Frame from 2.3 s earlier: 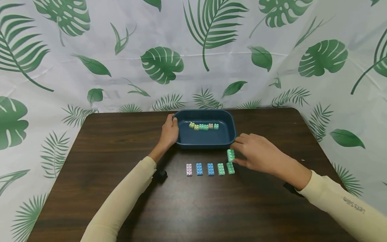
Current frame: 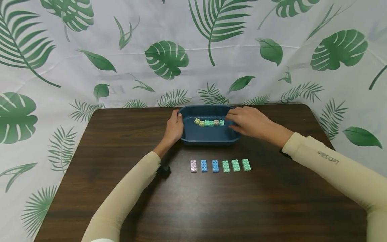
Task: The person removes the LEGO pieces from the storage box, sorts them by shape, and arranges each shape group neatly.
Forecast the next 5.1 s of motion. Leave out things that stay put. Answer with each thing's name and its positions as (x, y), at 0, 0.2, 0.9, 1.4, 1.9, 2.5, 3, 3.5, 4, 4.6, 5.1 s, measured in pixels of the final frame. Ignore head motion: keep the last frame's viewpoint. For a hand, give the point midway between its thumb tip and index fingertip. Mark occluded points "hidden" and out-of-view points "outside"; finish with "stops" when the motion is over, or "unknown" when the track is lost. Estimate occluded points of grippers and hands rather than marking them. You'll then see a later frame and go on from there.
green square LEGO brick: (222, 123) (222, 123) (221, 122) (222, 122) (216, 126) (199, 146) (193, 176) (193, 180) stops
right hand: (230, 125) (227, 124) (225, 125) (226, 124) (219, 128) (202, 149) (196, 177) (196, 182) (196, 180) (215, 135) (223, 120)

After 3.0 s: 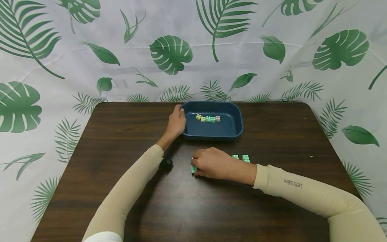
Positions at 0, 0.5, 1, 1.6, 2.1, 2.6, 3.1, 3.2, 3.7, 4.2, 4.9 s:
pale pink square LEGO brick: (218, 119) (218, 119) (218, 119) (218, 119) (218, 119) (218, 119) (217, 118) (218, 118) (219, 119) (214, 143) (205, 174)
right hand: (197, 171) (198, 177) (198, 174) (217, 131) (224, 117) (221, 119) (219, 120) (219, 120) (223, 121) (219, 146) (210, 177)

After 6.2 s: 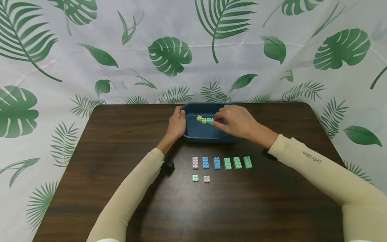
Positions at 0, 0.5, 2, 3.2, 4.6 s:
green square LEGO brick: (212, 121) (212, 121) (218, 124) (220, 163) (218, 178)
right hand: (216, 126) (214, 117) (222, 127) (225, 166) (221, 170)

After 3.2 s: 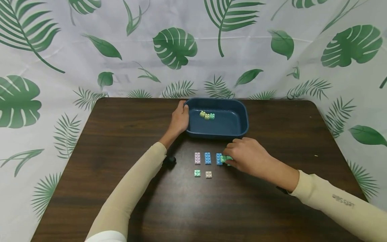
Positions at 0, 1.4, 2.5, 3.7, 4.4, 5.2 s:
green square LEGO brick: (224, 159) (221, 173) stops
green square LEGO brick: (212, 116) (212, 116) (212, 116) (213, 116) (215, 115) (225, 120)
right hand: (228, 161) (225, 165) (221, 112) (216, 117) (218, 117) (228, 122)

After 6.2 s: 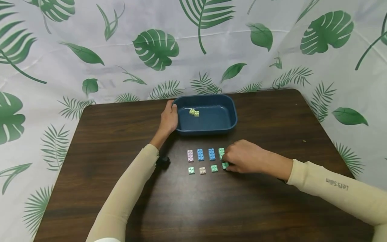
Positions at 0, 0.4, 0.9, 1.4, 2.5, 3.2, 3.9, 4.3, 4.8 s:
yellow square LEGO brick: (197, 114) (197, 114) (197, 114) (197, 114) hidden (196, 113) (200, 115) (210, 118) (225, 128)
right hand: (230, 167) (230, 168) (229, 169) (222, 149) (197, 114) (199, 113) (205, 115) (215, 119) (230, 130)

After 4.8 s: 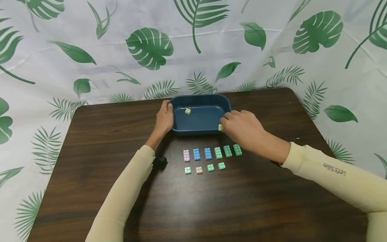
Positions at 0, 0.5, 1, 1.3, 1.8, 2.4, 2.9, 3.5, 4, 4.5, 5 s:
yellow square LEGO brick: (221, 127) (232, 154) (231, 162) stops
yellow square LEGO brick: (188, 111) (188, 111) (188, 111) (188, 111) (188, 111) (188, 111) (188, 111) (188, 111) (187, 112) (188, 110) (200, 114)
right hand: (226, 129) (236, 156) (236, 163) (235, 163) (223, 140) (205, 109) (195, 100) (190, 109) (190, 112) (191, 111) (203, 115)

